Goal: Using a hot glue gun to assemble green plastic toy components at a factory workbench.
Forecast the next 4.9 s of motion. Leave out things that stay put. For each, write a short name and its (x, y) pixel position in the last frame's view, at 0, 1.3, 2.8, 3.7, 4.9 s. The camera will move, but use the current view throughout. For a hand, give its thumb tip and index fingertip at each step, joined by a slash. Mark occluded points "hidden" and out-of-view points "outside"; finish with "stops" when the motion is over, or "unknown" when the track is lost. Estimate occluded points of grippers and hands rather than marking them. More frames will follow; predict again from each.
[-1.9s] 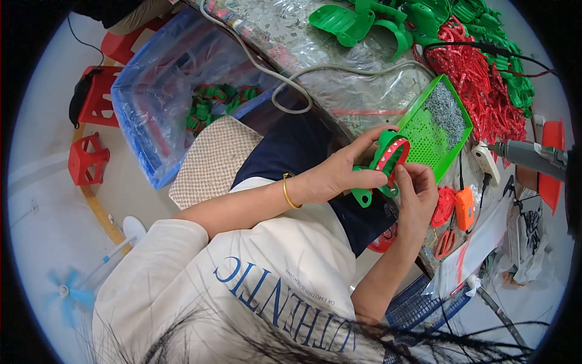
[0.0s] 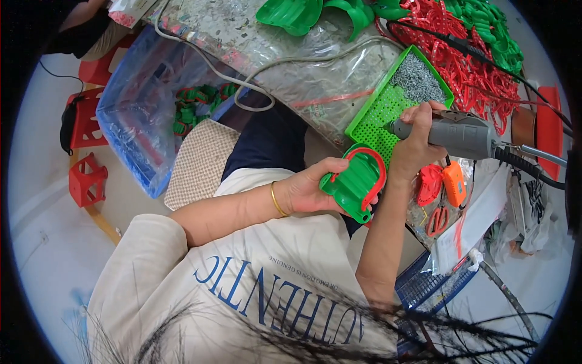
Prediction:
green plastic toy jaw: (353, 185) (354, 183) (349, 174) (340, 153) (329, 129)
red U-shaped teeth strip: (378, 162) (378, 157) (371, 147) (362, 122) (345, 97)
gray electric screwdriver: (450, 134) (468, 181) (452, 129) (459, 200) (453, 130)
left hand: (349, 161)/(376, 176) (344, 156)/(373, 172) (338, 147)/(373, 164) (326, 127)/(362, 140) (314, 107)/(351, 108)
right hand: (422, 105)/(428, 103) (447, 143)/(459, 134) (424, 100)/(432, 98) (440, 165)/(454, 148) (427, 99)/(435, 96)

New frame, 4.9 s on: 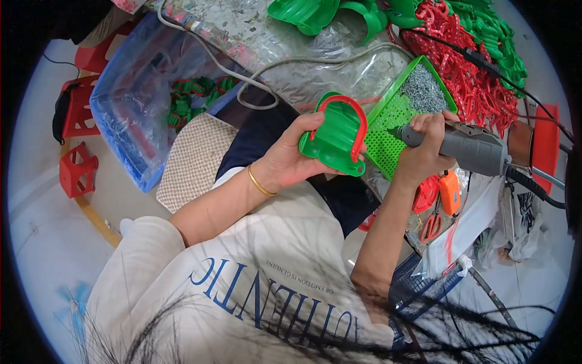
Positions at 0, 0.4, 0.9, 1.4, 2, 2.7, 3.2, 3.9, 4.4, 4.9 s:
green plastic toy jaw: (336, 136) (333, 138) (335, 138) (337, 154) (335, 157) (324, 141) (218, 112) hidden hidden hidden
red U-shaped teeth strip: (355, 104) (351, 105) (353, 105) (353, 113) (353, 114) (342, 107) (218, 78) hidden hidden hidden
gray electric screwdriver: (457, 147) (452, 141) (476, 166) (434, 177) (426, 174) (483, 188) (526, 169) (540, 153) stops
green plastic toy jaw: (303, 12) (303, 12) (303, 12) (303, 12) (303, 12) (303, 12) (303, 12) (300, 10) (353, 152) (347, 148)
left hand: (323, 113)/(358, 115) (321, 113)/(354, 119) (320, 115)/(355, 122) (325, 122)/(358, 124) (325, 124)/(355, 127) (308, 114)/(349, 124) (187, 100)/(235, 87) (305, 41)/(305, 22) (308, 180)/(328, 169) (325, 104)/(365, 108)
right hand: (436, 114)/(443, 111) (425, 111)/(434, 109) (456, 128)/(468, 120) (409, 127)/(419, 94) (389, 125)/(410, 106) (476, 154)/(487, 116) (519, 160)/(524, 137) (524, 224)/(531, 208) (377, 168)/(386, 140) (349, 178)/(374, 147)

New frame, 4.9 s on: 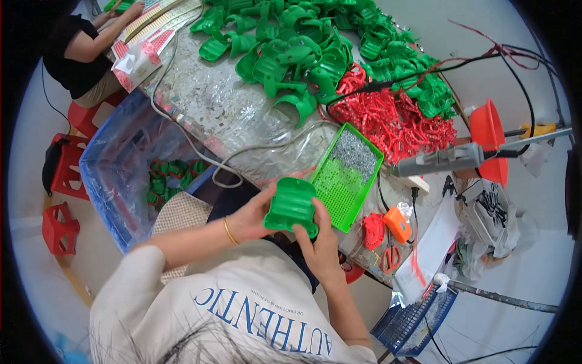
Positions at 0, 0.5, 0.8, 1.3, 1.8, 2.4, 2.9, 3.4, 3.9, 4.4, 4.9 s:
green plastic toy jaw: (293, 207) (287, 198) (292, 207) (292, 208) (306, 209) (306, 213) (297, 221) (290, 205) stops
red U-shaped teeth strip: hidden hidden hidden hidden (386, 213) (298, 196) (295, 200) (307, 190) (301, 192) (308, 191) (314, 195)
left hand: (273, 178)/(303, 176) (265, 175)/(298, 177) (269, 185)/(302, 191) (275, 192)/(304, 197) (297, 202)/(315, 182) (291, 201)/(315, 194) (293, 207)/(315, 191) (278, 195)/(302, 177) (281, 198)/(303, 176) (278, 201)/(298, 176) (280, 208)/(301, 177)
right hand: (299, 228)/(313, 202) (404, 175)/(405, 174) (394, 161)/(398, 160) (422, 164)/(422, 161) (397, 227)/(396, 219) (320, 204)/(323, 194) (311, 197)/(314, 186) (323, 194)/(323, 193) (316, 205)/(320, 202) (319, 203)/(322, 201) (320, 201)/(321, 197)

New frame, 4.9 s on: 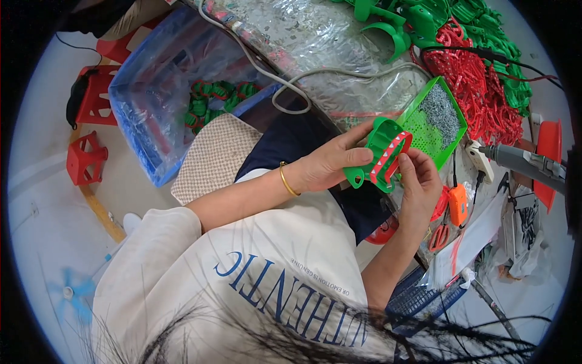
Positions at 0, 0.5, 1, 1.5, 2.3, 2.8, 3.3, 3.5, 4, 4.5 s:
gray electric screwdriver: (527, 164) (527, 164) (527, 164) (527, 164) (531, 164) (526, 206) (478, 167) (471, 162) (469, 160) (479, 192)
green plastic toy jaw: (377, 155) (376, 159) (378, 163) (381, 177) (370, 188) (368, 188) (367, 187) stops
red U-shaped teeth strip: (398, 146) (395, 147) (396, 149) (405, 153) (395, 169) (392, 169) (390, 169) stops
left hand: (375, 153)/(393, 120) (374, 162)/(389, 126) (380, 178)/(391, 131) (371, 160)/(393, 150) (366, 171)/(388, 185) unknown
right hand: (405, 155)/(405, 149) (402, 157)/(403, 152) (402, 160)/(403, 157) (406, 175)/(413, 150) (520, 163)/(524, 131) (516, 229)/(518, 193) (462, 136)/(464, 136) (454, 133)/(455, 134) (451, 130)/(453, 132) (470, 165)/(471, 156)

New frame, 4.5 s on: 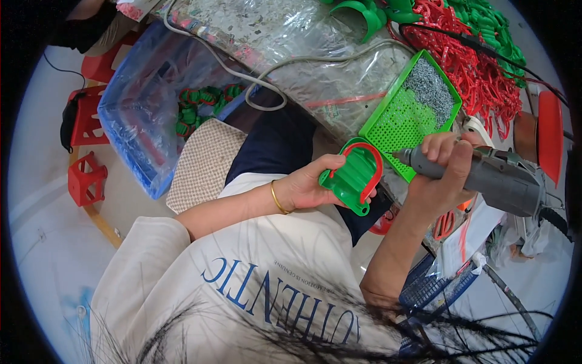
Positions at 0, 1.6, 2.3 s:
gray electric screwdriver: (480, 175) (458, 127) (473, 160)
right hand: (466, 143)/(467, 133) (432, 97)/(436, 97) (466, 125)/(468, 120)

